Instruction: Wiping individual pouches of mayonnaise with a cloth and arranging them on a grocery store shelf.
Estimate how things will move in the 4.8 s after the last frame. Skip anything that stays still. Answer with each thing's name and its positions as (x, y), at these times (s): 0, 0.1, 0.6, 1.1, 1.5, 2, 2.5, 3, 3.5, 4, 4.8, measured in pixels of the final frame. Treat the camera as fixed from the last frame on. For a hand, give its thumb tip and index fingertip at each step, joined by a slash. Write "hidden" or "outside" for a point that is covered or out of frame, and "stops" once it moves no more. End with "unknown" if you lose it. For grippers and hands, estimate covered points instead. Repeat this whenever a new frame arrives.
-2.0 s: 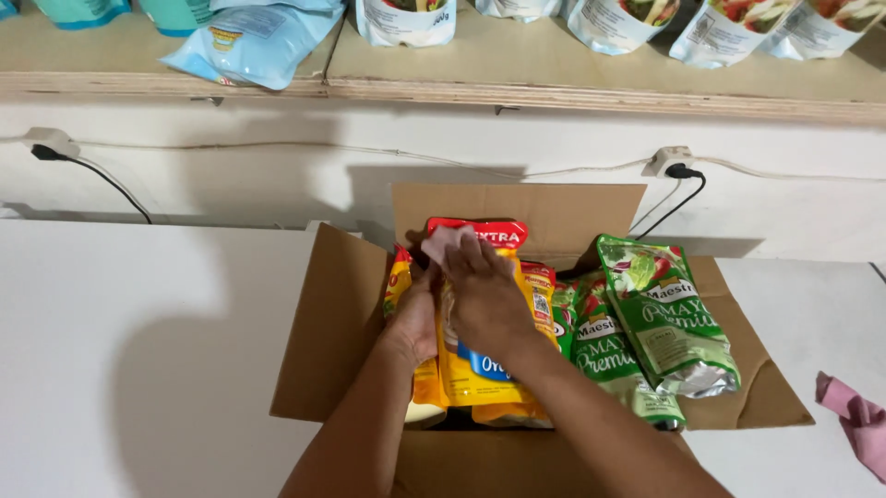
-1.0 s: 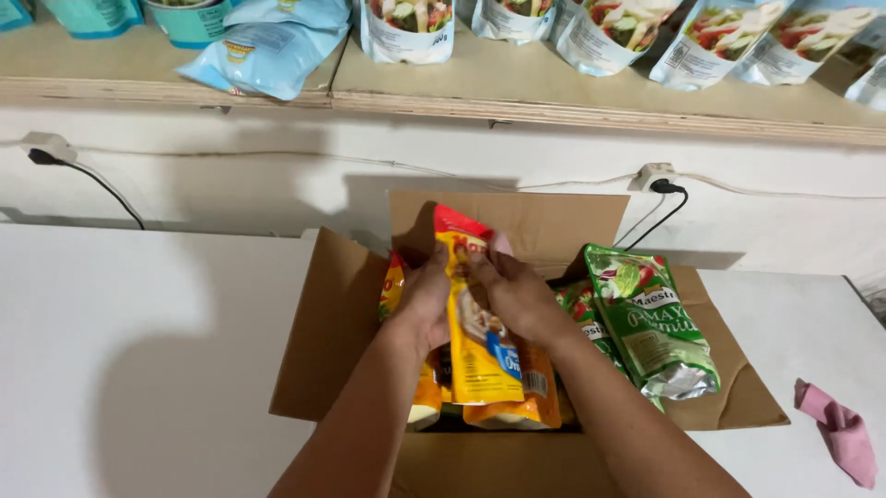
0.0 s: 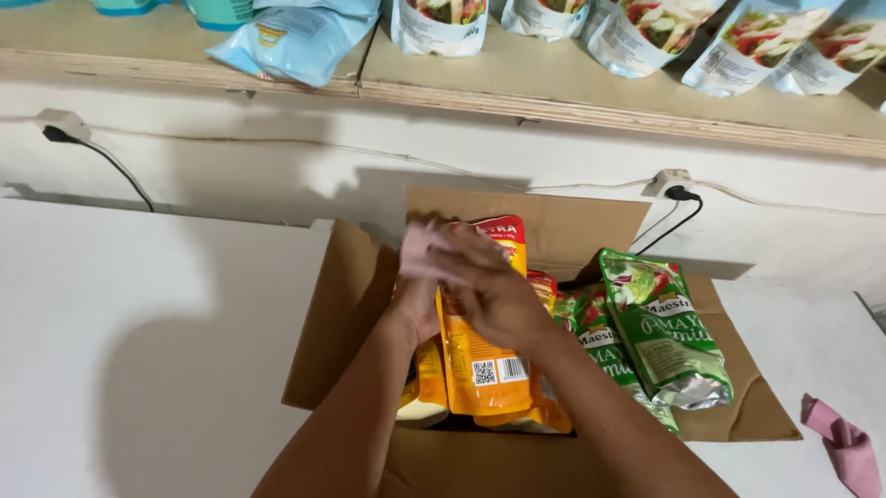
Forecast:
pink wiping cloth: (422, 252) (451, 233) (431, 271) (435, 321) (477, 229) (491, 281) (502, 260) (533, 224) (516, 300) (563, 289) (523, 308)
yellow Mamayo mayonnaise pouch: (482, 321) (478, 317) (466, 275) (449, 249) (447, 255) (450, 265) (462, 264) (463, 262) (461, 259) (478, 225) (429, 259)
left hand: (446, 243)/(468, 248) (440, 247)/(463, 251) (412, 207)/(441, 217) (383, 190)/(419, 186) (402, 190)/(440, 191) (441, 236)/(449, 237) (410, 202)/(463, 228) (405, 223)/(456, 219) (400, 240)/(423, 259) (394, 206)/(426, 185) (382, 231)/(408, 219)
right hand: (458, 284)/(433, 258) (485, 270)/(465, 234) (439, 313)/(438, 263) (445, 376)/(411, 346) (479, 257)/(488, 222) (500, 340)/(483, 258) (498, 302)/(488, 275) (494, 260)/(514, 225) (487, 291)/(504, 290) (573, 255)/(575, 259) (527, 288)/(531, 281)

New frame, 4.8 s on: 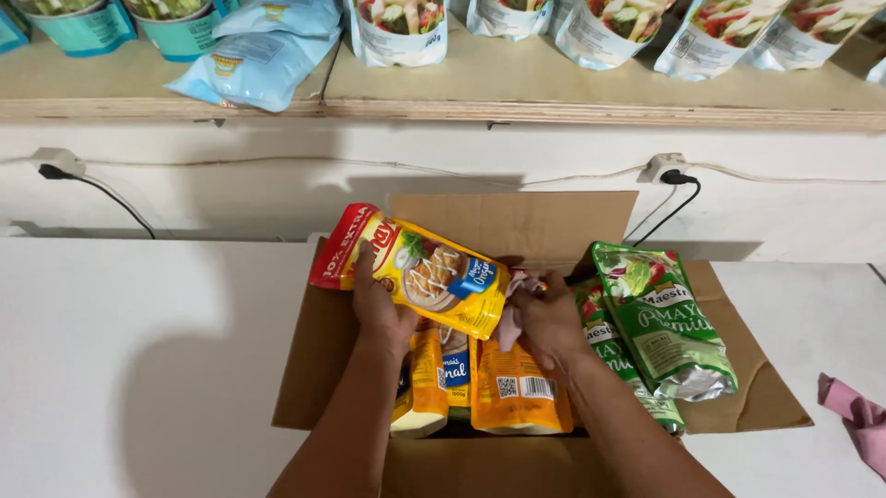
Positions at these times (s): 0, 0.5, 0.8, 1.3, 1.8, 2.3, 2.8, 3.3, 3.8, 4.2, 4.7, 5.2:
pink wiping cloth: (514, 311) (502, 352) (493, 354) (484, 345) (514, 372) (507, 327) (541, 159) outside outside outside outside outside
yellow Mamayo mayonnaise pouch: (415, 270) (417, 276) (417, 275) (412, 275) (446, 269) (463, 198) outside hidden outside outside outside outside
left hand: (365, 246)/(392, 231) (362, 251)/(391, 236) (367, 250)/(390, 236) (365, 252)/(389, 238) (424, 217)/(443, 204) (442, 63)/(465, 78) unknown
right hand: (516, 291)/(520, 283) (515, 288)/(513, 312) (488, 298)/(490, 301) (482, 309)/(497, 293) (487, 329)/(482, 299) (482, 309)/(475, 256) (535, 60)/outside outside outside outside outside outside

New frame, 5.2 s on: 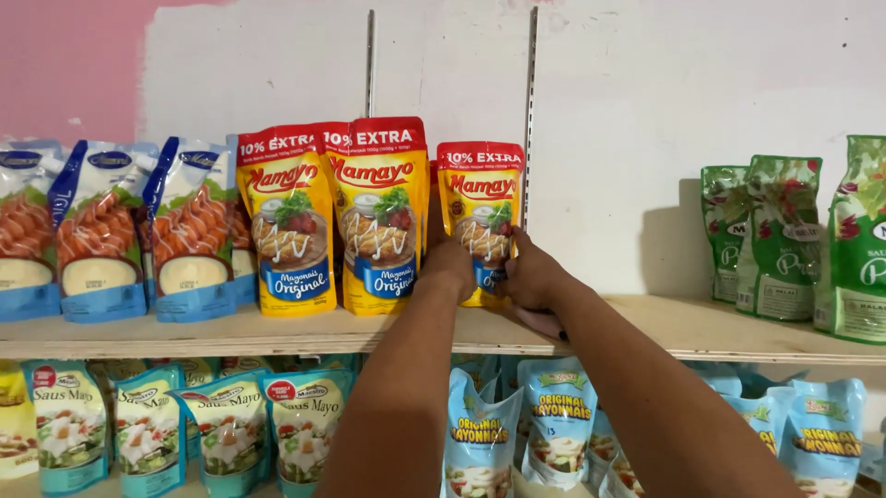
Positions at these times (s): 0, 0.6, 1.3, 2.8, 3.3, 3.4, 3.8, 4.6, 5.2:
pink wiping cloth: (540, 322) (530, 324) (548, 341) outside outside outside outside outside outside
left hand: (460, 279)/(460, 266) (453, 300)/(456, 295) (457, 307)/(458, 300) outside outside outside outside outside outside
right hand: (497, 292)/(517, 226) (495, 297)/(515, 230) (491, 316)/(518, 307) outside outside outside outside outside outside

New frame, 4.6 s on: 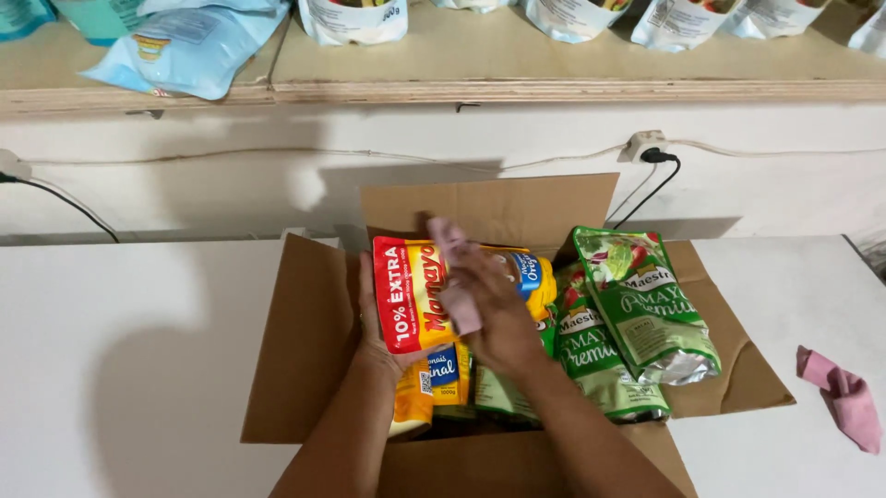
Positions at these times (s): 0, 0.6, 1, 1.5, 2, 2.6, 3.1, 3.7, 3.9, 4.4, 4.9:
pink wiping cloth: (455, 277) (412, 295) (483, 266) (539, 230) (467, 281) (459, 320) (404, 297) (463, 239) (443, 228) (502, 230) (524, 245)
yellow Mamayo mayonnaise pouch: (460, 290) (456, 286) (449, 286) (451, 287) (457, 286) (457, 292) (464, 289) (447, 274) (471, 335) (475, 337) (468, 334)
left hand: (357, 250)/(430, 244) (379, 268)/(413, 246) (379, 265)/(417, 248) (358, 255)/(403, 240) (368, 245)/(425, 236) (379, 248)/(436, 244) (382, 244)/(444, 243) (386, 249)/(455, 247) (404, 242)/(466, 246) (455, 267)/(477, 262) (463, 271)/(481, 262)
right hand: (454, 308)/(452, 265) (420, 345)/(393, 297) (470, 299)/(491, 240) (544, 276)/(564, 231) (444, 352)/(456, 320) (447, 331)/(459, 312) (395, 350)/(392, 305) (474, 279)/(472, 263) (442, 293)/(442, 288) (509, 266)/(517, 220) (492, 292)/(489, 262)

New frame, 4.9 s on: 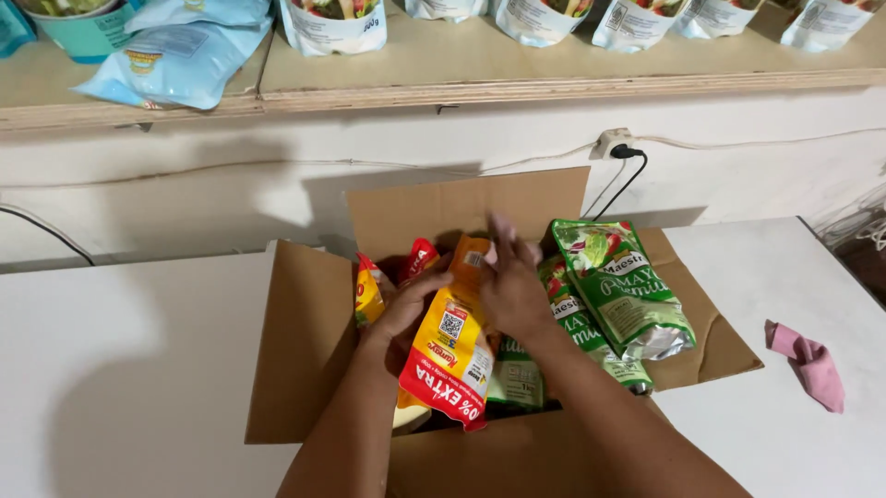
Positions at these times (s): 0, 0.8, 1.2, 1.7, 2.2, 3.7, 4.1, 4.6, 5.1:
pink wiping cloth: (501, 242) (480, 355) (473, 358) (497, 262) (526, 266) (505, 278) (533, 244) (599, 160) outside
yellow Mamayo mayonnaise pouch: (454, 332) (450, 317) (452, 308) (446, 337) (452, 348) (452, 256) (471, 260) (507, 175) outside
left hand: (445, 271)/(462, 263) (436, 275)/(457, 262) (422, 256)/(444, 257) (441, 271)/(454, 265) (442, 289)/(456, 287) (411, 227)/(450, 225) (422, 228)/(423, 219) (401, 68)/(429, 76) unknown
right hand: (474, 288)/(469, 260) (403, 407)/(435, 396) (426, 390)/(419, 360) (484, 266)/(499, 247) (483, 291)/(496, 289) (465, 277)/(485, 239) (512, 234)/(504, 222) (594, 83)/(565, 86) unknown

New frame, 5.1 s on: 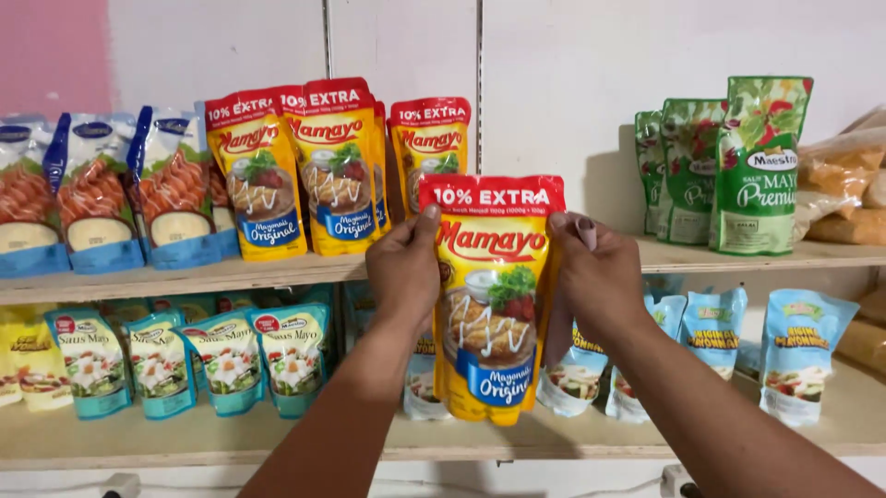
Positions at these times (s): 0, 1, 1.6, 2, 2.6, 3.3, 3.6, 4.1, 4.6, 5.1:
pink wiping cloth: (568, 284) (516, 210) (490, 238) (475, 235) (473, 237) (474, 303) outside outside outside hidden
yellow Mamayo mayonnaise pouch: (491, 297) (448, 166) (437, 165) (426, 166) (424, 168) (420, 164) (420, 164) hidden hidden hidden
left hand: (431, 211)/(445, 218) (424, 125)/(417, 139) (440, 231)/(415, 184) (429, 228)/(398, 182) (425, 229)/(379, 181) (464, 316)/(457, 270) outside outside outside outside
right hand: (555, 223)/(540, 232) (482, 121)/(488, 135) (456, 228)/(473, 228) (444, 228)/(455, 221) (441, 226)/(449, 224) (487, 313)/(476, 274) outside/(526, 472) outside outside outside

